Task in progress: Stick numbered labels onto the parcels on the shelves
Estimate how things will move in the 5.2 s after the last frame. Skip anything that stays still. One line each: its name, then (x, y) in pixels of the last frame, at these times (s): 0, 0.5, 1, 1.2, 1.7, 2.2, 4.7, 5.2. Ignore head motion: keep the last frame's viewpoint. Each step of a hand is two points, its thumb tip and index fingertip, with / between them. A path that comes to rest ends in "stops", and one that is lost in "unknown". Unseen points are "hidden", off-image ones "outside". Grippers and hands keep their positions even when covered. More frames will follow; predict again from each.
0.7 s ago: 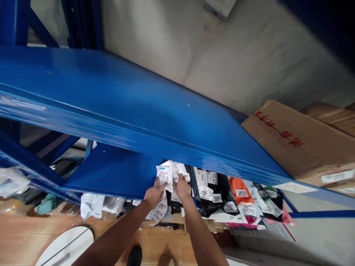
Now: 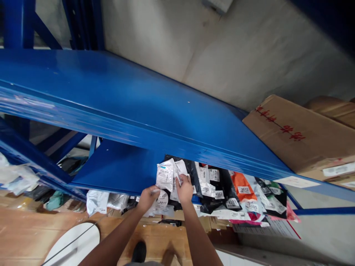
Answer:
strip of numbered labels: (161, 202) (166, 205) (163, 211) (159, 213) (158, 214) (157, 204) outside (161, 249)
label 4009: hidden (167, 192) (165, 196) (160, 195) (167, 186) (164, 188) stops
label 4017: (161, 203) (167, 205) (164, 208) (159, 206) (161, 200) (157, 195) outside (166, 263)
label 4018: (165, 212) (168, 214) (163, 219) (158, 219) (160, 211) (159, 205) hidden hidden
left hand: (160, 190)/(160, 193) (164, 189)/(164, 190) (163, 193)/(159, 199) (158, 192)/(155, 199) (160, 202)/(157, 205) (154, 198)/(156, 197) unknown
right hand: (176, 179)/(177, 178) (171, 195)/(169, 196) (168, 195)/(169, 197) (163, 193)/(164, 196) (169, 185)/(170, 182) (167, 186)/(164, 185) outside (165, 223)/(160, 221)

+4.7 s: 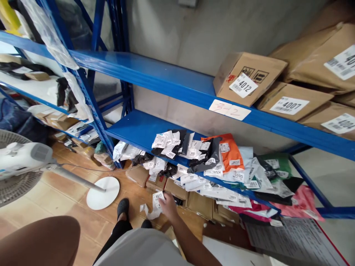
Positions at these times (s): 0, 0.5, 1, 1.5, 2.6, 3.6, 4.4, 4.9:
strip of numbered labels: (157, 204) (151, 188) (134, 177) (119, 181) (118, 168) (123, 156) (128, 167) (129, 170)
label 4017: (159, 197) (149, 184) (138, 171) (123, 171) hidden hidden hidden hidden
label 4018: hidden hidden (133, 178) (118, 179) (119, 161) (121, 149) (125, 155) (125, 155)
label 4006: hidden hidden hidden hidden (118, 168) (123, 155) (128, 167) (130, 169)
label 4011: hidden hidden hidden hidden (116, 174) hidden (127, 171) (127, 173)
right hand: (160, 198)/(160, 197) (158, 173)/(155, 173) (136, 173)/(135, 174) (119, 170)/(123, 170) (134, 156)/(134, 158) (119, 147)/(122, 148) (125, 155)/(130, 157) (125, 151)/(126, 149)

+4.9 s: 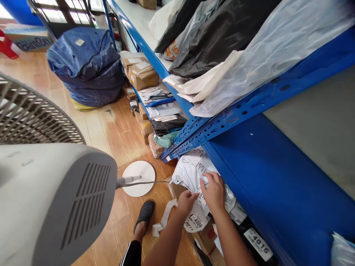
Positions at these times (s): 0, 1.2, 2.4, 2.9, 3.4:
strip of numbered labels: (194, 220) (181, 199) outside hidden hidden
left hand: (199, 192)/(193, 199) (188, 180)/(177, 168) (189, 237)/(193, 243) unknown
right hand: (201, 178)/(201, 173) (210, 197)/(216, 196) outside/(198, 263) unknown

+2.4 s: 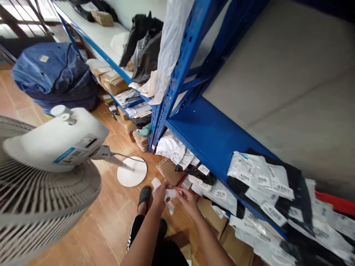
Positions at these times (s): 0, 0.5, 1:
strip of numbered labels: (169, 197) outside outside
left hand: (166, 178)/(171, 184) outside outside
right hand: (175, 191)/(174, 191) outside/(211, 261) outside

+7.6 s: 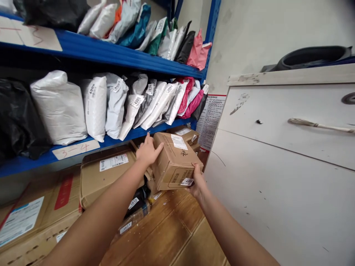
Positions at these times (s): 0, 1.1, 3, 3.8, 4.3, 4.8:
label 4006: (187, 182) hidden (177, 154) hidden hidden hidden
small brown cardboard box: (174, 160) hidden (155, 141) stops
left hand: (164, 142)/(158, 142) (153, 166)/(148, 158) unknown

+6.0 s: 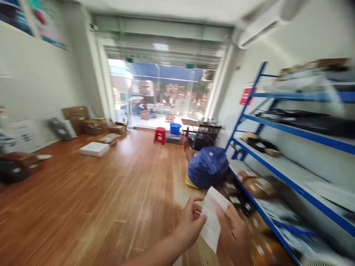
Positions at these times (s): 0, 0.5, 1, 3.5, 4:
strip of numbered labels: (213, 217) (149, 167) (129, 143) (110, 142) (116, 143)
label 4011: hidden hidden (129, 142) (110, 142) (113, 144)
left hand: (209, 216)/(201, 203) (145, 179)/(143, 181) (129, 136)/(130, 141) unknown
right hand: (215, 209)/(210, 201) (150, 168)/(148, 166) (135, 140)/(133, 143) (109, 141)/(110, 142) (113, 144)/(114, 144)

